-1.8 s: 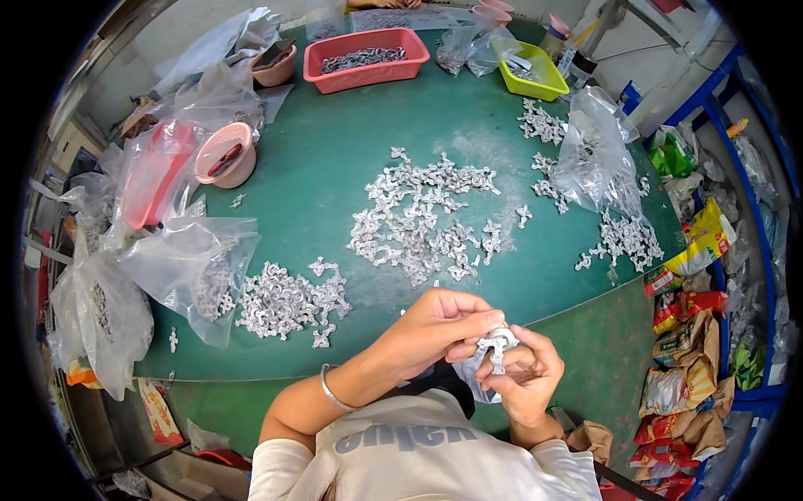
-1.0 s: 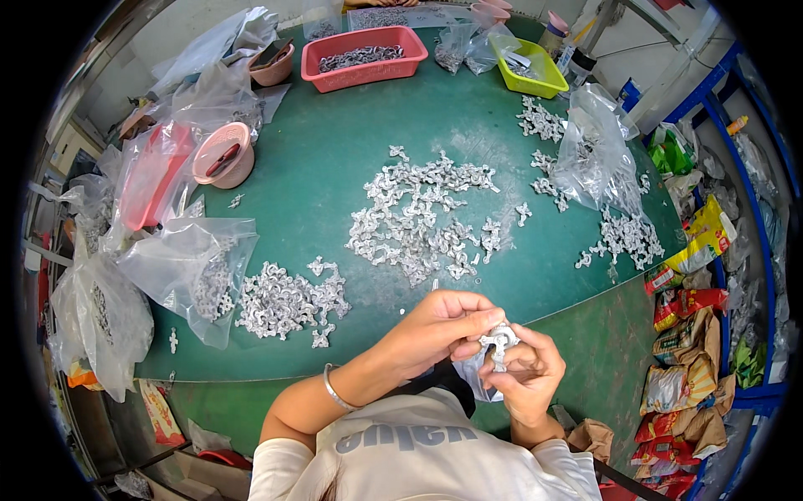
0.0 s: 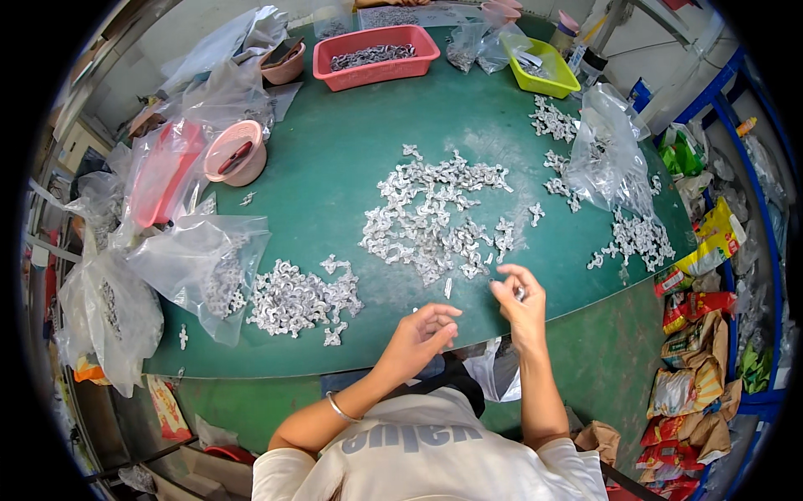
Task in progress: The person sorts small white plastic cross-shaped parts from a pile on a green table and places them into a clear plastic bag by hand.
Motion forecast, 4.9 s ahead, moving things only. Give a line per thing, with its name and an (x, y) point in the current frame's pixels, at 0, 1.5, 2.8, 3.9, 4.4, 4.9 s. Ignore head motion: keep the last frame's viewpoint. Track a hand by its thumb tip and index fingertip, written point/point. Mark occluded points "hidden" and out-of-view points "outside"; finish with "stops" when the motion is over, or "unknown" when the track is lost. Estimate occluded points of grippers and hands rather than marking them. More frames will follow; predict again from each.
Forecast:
white cross-shaped part: hidden (492, 332) (488, 344) (472, 304) hidden hidden
left hand: (456, 329)/(461, 315) (471, 338)/(479, 316) (464, 336)/(471, 317) (453, 311)/(454, 283) (433, 307)/(437, 286) (435, 317)/(440, 298)
right hand: (502, 281)/(500, 269) (506, 337)/(506, 323) (498, 358)/(496, 355) (492, 312)/(494, 300) (545, 170)/(544, 169) (542, 182)/(544, 179)

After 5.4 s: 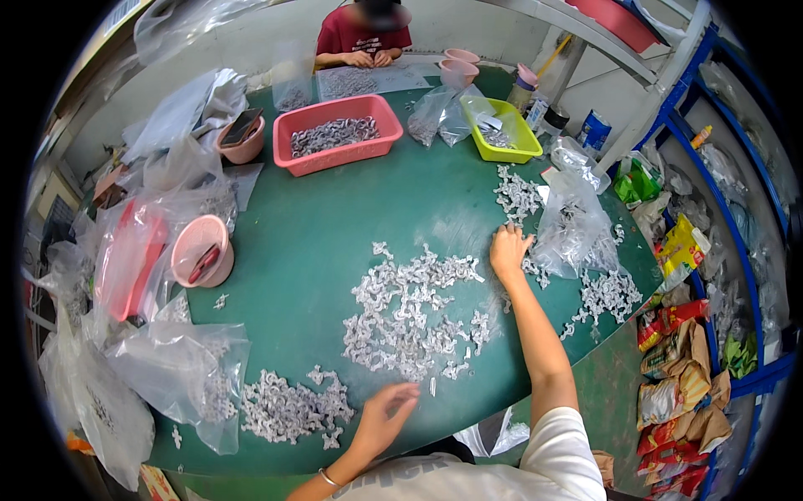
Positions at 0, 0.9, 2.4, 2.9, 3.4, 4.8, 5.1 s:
small cluster of white cross parts: (536, 268) (536, 268) (536, 268) (529, 257) (499, 289) (482, 336) (482, 336)
left hand: (413, 403)/(415, 387) (395, 394)/(397, 380) (417, 411)/(420, 395) (422, 409)/(424, 393) (422, 406)/(426, 392) (424, 414)/(428, 399) (421, 413)/(425, 398)
right hand: (499, 237)/(501, 233) (500, 192)/(500, 187) (552, 280)/(551, 280) (538, 274)/(538, 265) (499, 265)/(495, 255) (497, 283)/(504, 275) (481, 301)/(489, 292)

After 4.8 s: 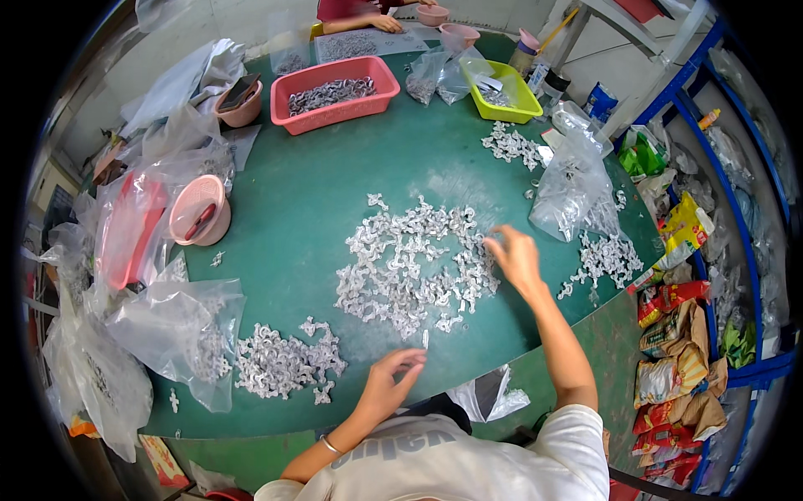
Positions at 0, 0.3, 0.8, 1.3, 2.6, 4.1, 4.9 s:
right hand: (493, 237)/(501, 230) (478, 256)/(486, 247) (470, 243)/(484, 237) (481, 236)/(486, 235) (533, 218)/(537, 224) (466, 277)/(480, 261) (447, 254)/(456, 255)

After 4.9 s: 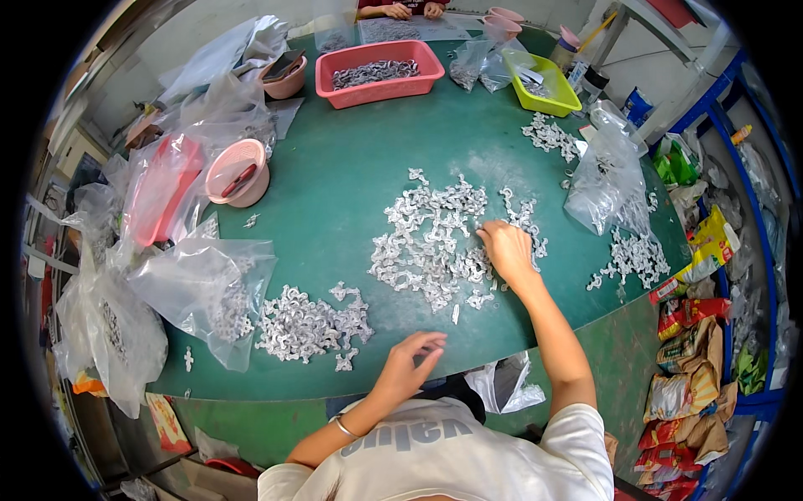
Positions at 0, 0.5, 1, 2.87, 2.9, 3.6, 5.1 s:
white cross-shaped part: hidden (475, 309) (482, 337) hidden hidden hidden hidden
white cross-shaped part: hidden hidden hidden (488, 280) (487, 282) (478, 336) (498, 374)
left hand: (439, 353)/(443, 337) (458, 321)/(466, 291) (463, 337)/(468, 317) (380, 350)/(388, 339) (385, 349)/(394, 337) (451, 346)/(456, 337) (481, 404)/(481, 392)
right hand: (482, 233)/(491, 236) (487, 316)/(479, 327) (505, 330)/(488, 339) (495, 278)/(495, 279) (494, 280)/(494, 283) (491, 335)/(486, 333) (511, 345)/(500, 353)

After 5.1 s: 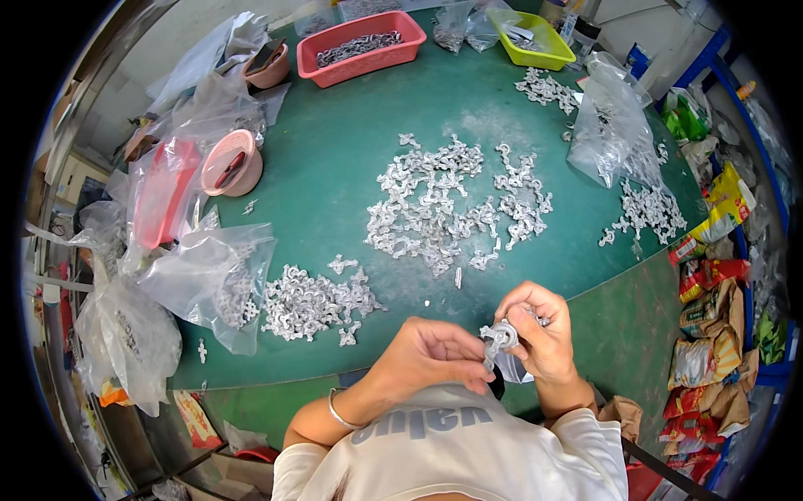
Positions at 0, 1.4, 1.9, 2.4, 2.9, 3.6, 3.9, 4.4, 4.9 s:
white cross-shaped part: (498, 338) (355, 311) hidden hidden hidden hidden hidden hidden hidden
white cross-shaped part: (482, 259) (482, 258) (470, 305) (482, 320) (491, 325) (493, 328) (497, 333) stops
left hand: (481, 373)/(481, 359) (363, 313)/(354, 295) (458, 310)/(463, 289) (462, 328)/(470, 305) (468, 324)/(471, 330) (468, 323)/(471, 331) (471, 328)/(474, 333) (472, 327)/(479, 318) (476, 327)/(492, 314)
right hand: (510, 306)/(498, 314) (487, 267)/(496, 251) (483, 311)/(486, 303) (488, 331)/(499, 311) (504, 327)/(505, 323) (530, 326)/(505, 327) (528, 337)/(508, 331) (514, 356)/(509, 346) (524, 358)/(516, 346)

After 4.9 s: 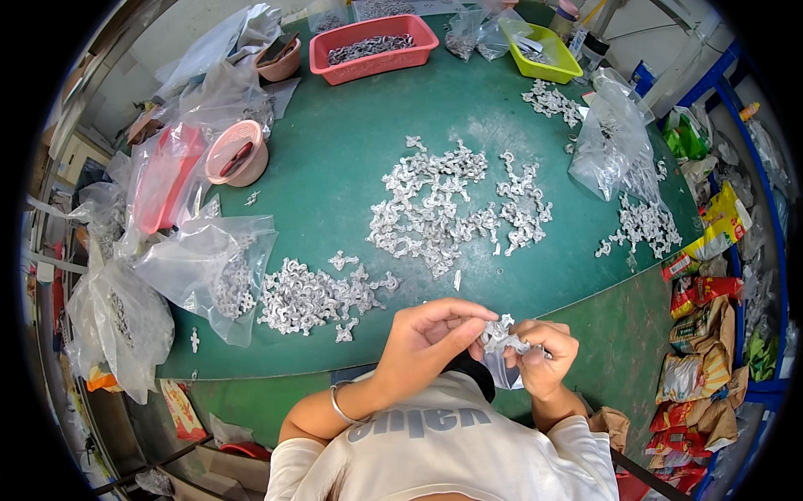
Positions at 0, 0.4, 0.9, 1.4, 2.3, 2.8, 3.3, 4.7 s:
white cross-shaped part: (502, 334) (504, 332) (503, 330) (497, 336) (504, 340) (506, 304) (535, 283) hidden
left hand: (478, 326)/(493, 314) (478, 323)/(495, 312) (474, 323)/(489, 311) (472, 329)/(490, 314) (483, 329)/(499, 314) (481, 300)/(491, 282) (445, 284)/(448, 261) (478, 307)/(483, 289)
right hand: (522, 358)/(514, 347) (538, 338)/(514, 342) (507, 346)/(517, 326) (493, 365)/(515, 338) (492, 369)/(517, 349) (525, 288)/(495, 284) (538, 258)/(534, 249) (511, 311)/(515, 295)

